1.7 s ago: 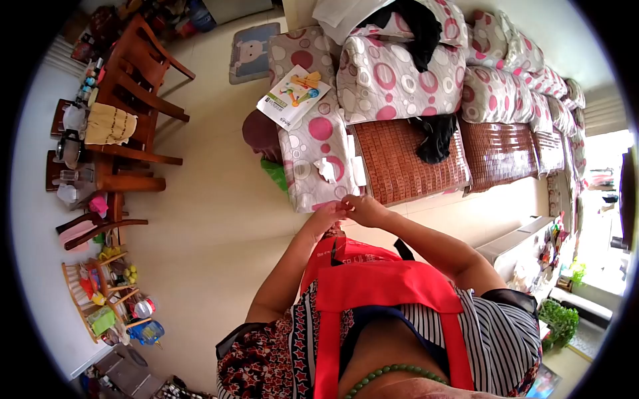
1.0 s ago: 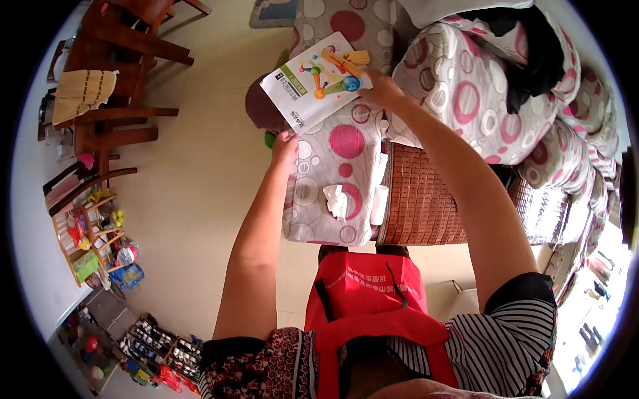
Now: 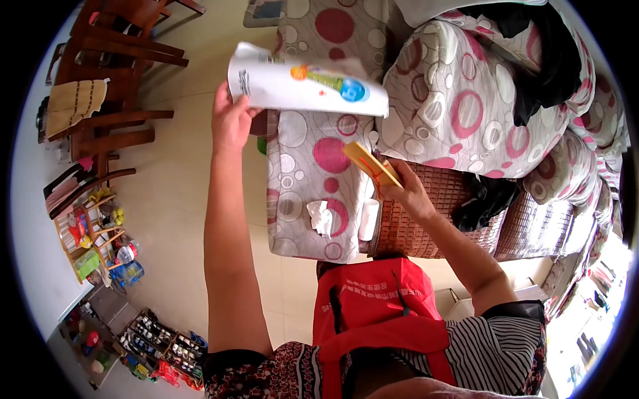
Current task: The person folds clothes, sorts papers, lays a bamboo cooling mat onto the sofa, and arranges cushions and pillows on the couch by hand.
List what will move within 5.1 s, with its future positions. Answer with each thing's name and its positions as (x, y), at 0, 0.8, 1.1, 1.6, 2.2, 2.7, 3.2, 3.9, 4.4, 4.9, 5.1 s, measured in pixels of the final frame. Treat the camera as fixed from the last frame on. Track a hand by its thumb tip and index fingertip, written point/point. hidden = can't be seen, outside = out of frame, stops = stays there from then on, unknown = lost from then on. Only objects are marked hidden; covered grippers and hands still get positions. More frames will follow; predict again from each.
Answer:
white workbook with colorful cover: (305, 85) (320, 69) stops
yellow wooden combs: (371, 166) (352, 110) (344, 90) stops
crumpled white tissue: (319, 217) (319, 217) (320, 209) (325, 216) (317, 185) (309, 182) (311, 187) stops
folded white paper: (368, 217) (368, 217) (368, 217) (368, 215) (368, 227) (332, 198) (330, 192) stops
white shorts: (449, 8) (449, 8) (449, 8) (449, 8) (449, 8) (449, 8) (449, 8) hidden hidden hidden (547, 391)
left hand: (245, 95)/(238, 76) (321, 179)/(318, 167) (333, 220)/(327, 201) (330, 218)/(326, 201) (327, 195)/(313, 173) (334, 213)/(324, 189) (418, 165)/(422, 135) (488, 85)/(490, 31) unknown
right hand: (384, 189)/(381, 168) (344, 98)/(355, 75) (373, 169)/(375, 156) (370, 195)/(371, 187) (367, 226)/(370, 205) (331, 188)/(330, 171) (546, 17)/(545, 11) unknown

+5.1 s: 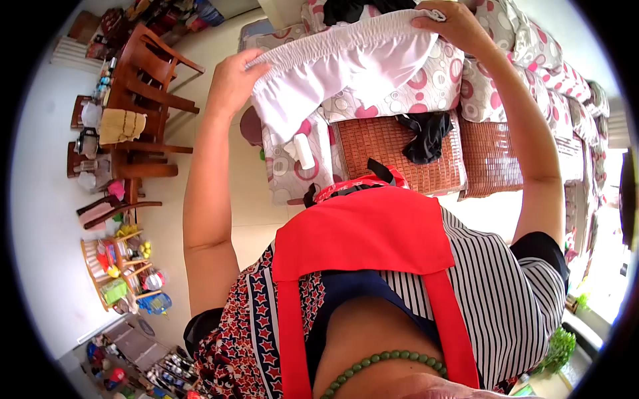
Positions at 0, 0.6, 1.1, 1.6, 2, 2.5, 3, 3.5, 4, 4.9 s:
white shorts: (339, 68) (322, 101) (319, 68) (306, 61) (339, 97) (345, 120) (301, 184) (319, 164) (262, 37) (277, 43)
black shirt with blue trim: (359, 9) (359, 9) (359, 9) (359, 9) (359, 9) (359, 9) (359, 9) (359, 9) (359, 9) outside
left hand: (268, 66)/(266, 56) (168, 105)/(169, 92) (252, 40)/(259, 26) (254, 47)/(254, 29) (262, 97)/(275, 81) (338, 170)/(357, 146) (313, 176)/(340, 155) (270, 158)/(272, 150) (237, 46)/(241, 43) (346, 81)/(345, 71)
right hand: (416, 25)/(418, 11) (444, 60)/(436, 30) (281, 26)/(294, 13) (285, 15)/outside (347, 60)/(342, 26) (354, 41)/(346, 13) (347, 165)/(307, 159) (311, 126)/(282, 131) (278, 30)/(264, 29) (357, 5)/outside

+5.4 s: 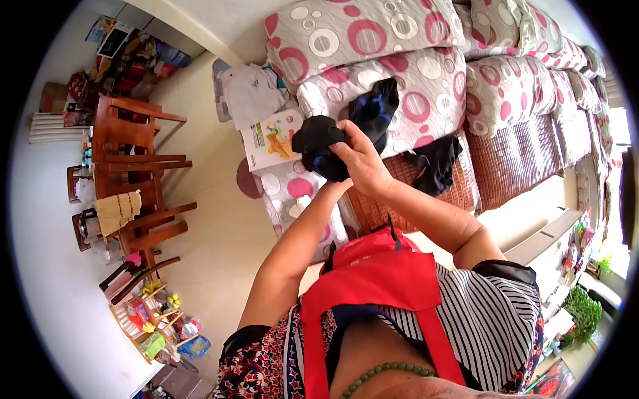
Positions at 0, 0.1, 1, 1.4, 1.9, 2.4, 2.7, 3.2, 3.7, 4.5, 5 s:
black shirt with blue trim: (341, 132) (318, 155) (345, 181) (358, 206) (331, 215) (324, 171) (321, 151) (318, 198) (340, 211) (367, 148) (390, 183)
left hand: (367, 157)/(356, 137) (359, 161)/(359, 151) (301, 270)/(338, 252) (338, 334)/(328, 301) (304, 340)/(297, 331) (267, 339)/(261, 322) (255, 322)/(248, 307) (206, 349)/(197, 342) (333, 397)/(352, 387) (327, 305)/(316, 287) (333, 398)/(353, 383)
right hand: (328, 143)/(328, 133) (335, 157)/(332, 138) (390, 225)/(383, 219) (355, 334)/(346, 328) (406, 329)/(408, 313) (461, 274)/(469, 266) (474, 251)/(474, 233) (451, 393)/(450, 388) outside (397, 302)/(387, 287) outside

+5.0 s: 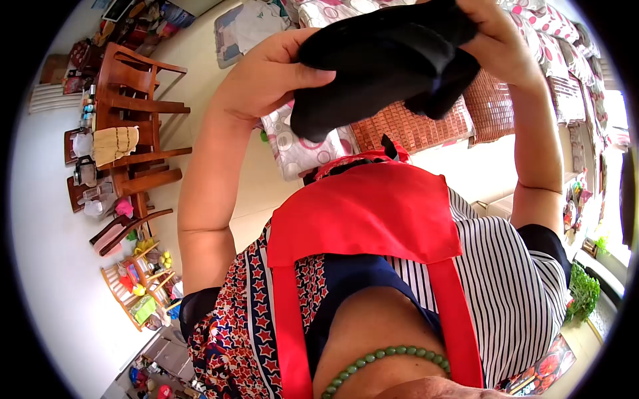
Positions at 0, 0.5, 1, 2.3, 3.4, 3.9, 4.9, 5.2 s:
black shirt with blue trim: (379, 70) (360, 121) (340, 128) (357, 79) (336, 151) (346, 141) (252, 18) (258, 21)
left hand: (326, 73)/(348, 41) (360, 130)/(373, 121) (366, 124)/(368, 97) (306, 76)/(303, 67) (324, 149)/(328, 139) (302, 150)/(309, 129) (235, 38)/(237, 27) (314, 61)/(314, 49)
right hand: (443, 35)/(422, 10) (391, 53)/(382, 17) (378, 117)/(365, 114) (399, 75)/(397, 59) (379, 165)/(359, 146) (342, 120)/(318, 118) (271, 16)/(260, 15) (318, 57)/(311, 54)

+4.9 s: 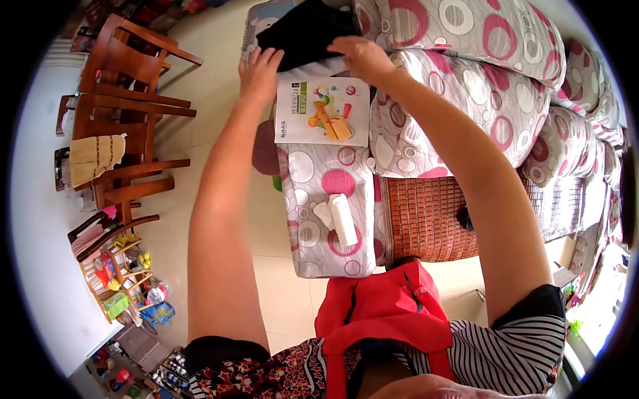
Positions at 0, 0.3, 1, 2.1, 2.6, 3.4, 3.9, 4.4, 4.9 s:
black pants: (465, 216) (465, 216) (465, 216) (494, 299) (474, 311) (486, 317) (497, 280) (486, 286) (493, 335)
left hand: (272, 71)/(280, 53) (393, 167)/(400, 148) (461, 231)/(462, 218) (469, 319)/(481, 300) (501, 345)/(513, 331) outside/(508, 387) (419, 310)/(429, 304) (450, 333)/(468, 315) (439, 389)/(462, 392)
right hand: (346, 54)/(329, 46) (403, 166)/(396, 160) (474, 205)/(474, 191) (547, 330)/(555, 327) (512, 344)/(522, 339) (521, 345)/(527, 313) (589, 301)/(598, 294) (568, 295)/(566, 284) (547, 352)/(556, 346)

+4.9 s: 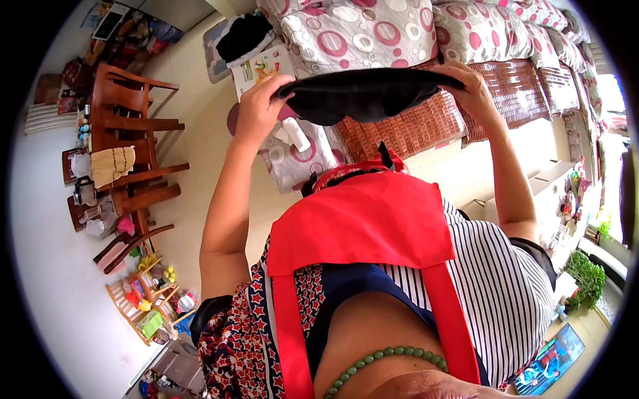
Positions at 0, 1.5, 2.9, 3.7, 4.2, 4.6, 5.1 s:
black pants: (361, 94) (423, 43) (407, 99) (338, 134) (309, 134) (286, 116) (253, 89)
left hand: (288, 95)/(291, 80) (320, 90)/(338, 89) (303, 137)/(330, 143) (324, 128)/(346, 124) (264, 132)/(281, 121) (242, 141)/(240, 128) (218, 105)/(214, 103)
right hand: (440, 86)/(435, 71) outside (506, 11)/outside (379, 111)/(377, 70) (343, 91)/(326, 69) (312, 83)/(298, 71) (266, 54)/(265, 48)

